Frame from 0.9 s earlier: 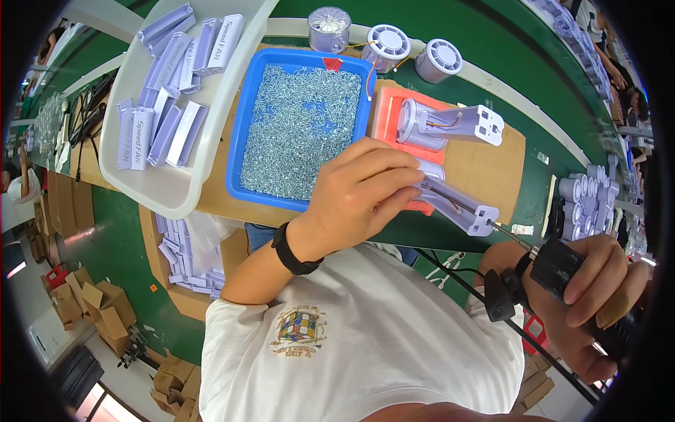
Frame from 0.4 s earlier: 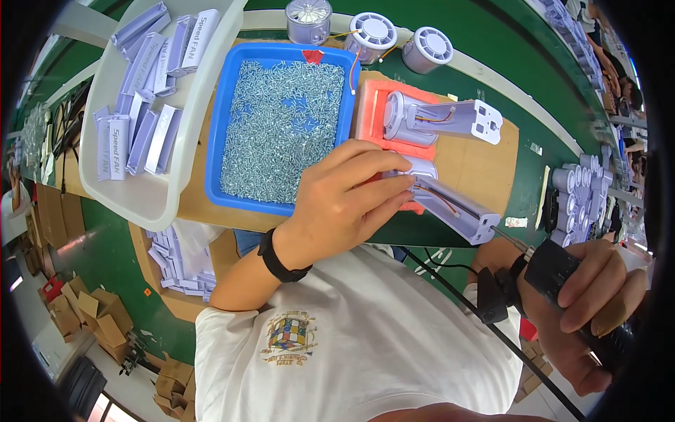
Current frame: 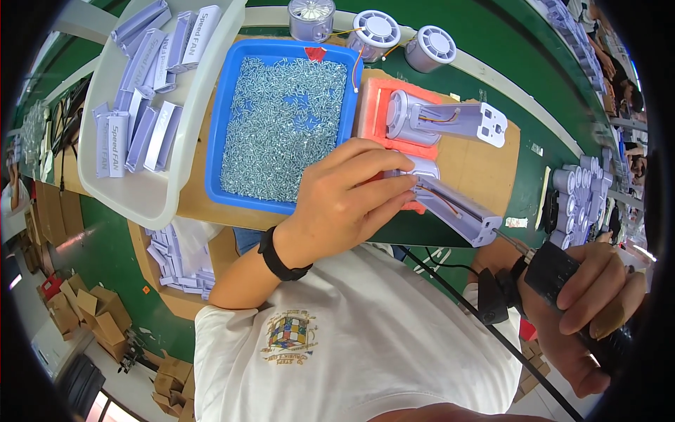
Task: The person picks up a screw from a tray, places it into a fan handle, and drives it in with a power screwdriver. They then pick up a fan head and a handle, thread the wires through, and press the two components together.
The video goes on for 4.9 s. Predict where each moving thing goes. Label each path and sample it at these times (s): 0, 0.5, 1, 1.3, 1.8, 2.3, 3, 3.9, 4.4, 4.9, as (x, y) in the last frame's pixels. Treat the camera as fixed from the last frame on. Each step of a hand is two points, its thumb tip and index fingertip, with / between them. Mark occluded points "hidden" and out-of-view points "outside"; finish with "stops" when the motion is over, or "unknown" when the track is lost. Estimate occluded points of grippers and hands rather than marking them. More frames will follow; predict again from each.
black power screwdriver: (564, 283) (560, 266) (563, 305) (564, 299) (567, 292) (569, 280) (554, 281) (548, 272) (566, 303) (567, 295)
lavender fan handle with head attached: (451, 208) (448, 199) (439, 197) (439, 197) (439, 197) (431, 200) (442, 202) (442, 196) stops
left hand: (400, 197)/(408, 182) (397, 192)/(404, 180) (313, 176)/(314, 170) (313, 175)/(311, 174) (347, 178)/(352, 165) (391, 195)/(398, 181) (393, 194)/(399, 171) (392, 192)/(399, 173) (325, 180)/(325, 173) (348, 182)/(348, 182)
right hand: (567, 400)/(614, 333) (574, 404)/(607, 357) unknown

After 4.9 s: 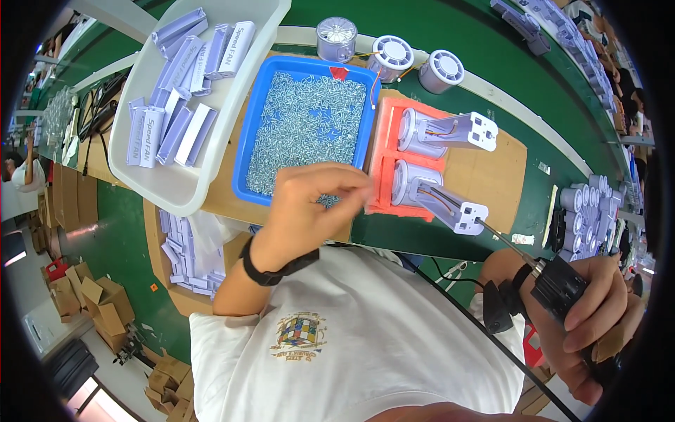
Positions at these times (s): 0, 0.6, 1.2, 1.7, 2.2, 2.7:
black power screwdriver: (567, 298) (567, 283) (565, 282) (560, 283) (550, 276) (550, 280)
left hand: (364, 189)/(364, 189) (405, 200)/(404, 195) (403, 197)/(403, 199) (409, 201)/(410, 197) (406, 202)/(417, 185) (405, 202)/(417, 184)
right hand: (574, 401)/(589, 354) (587, 383)/(602, 334) (584, 386)/(604, 330) (585, 390)/(624, 322) unknown

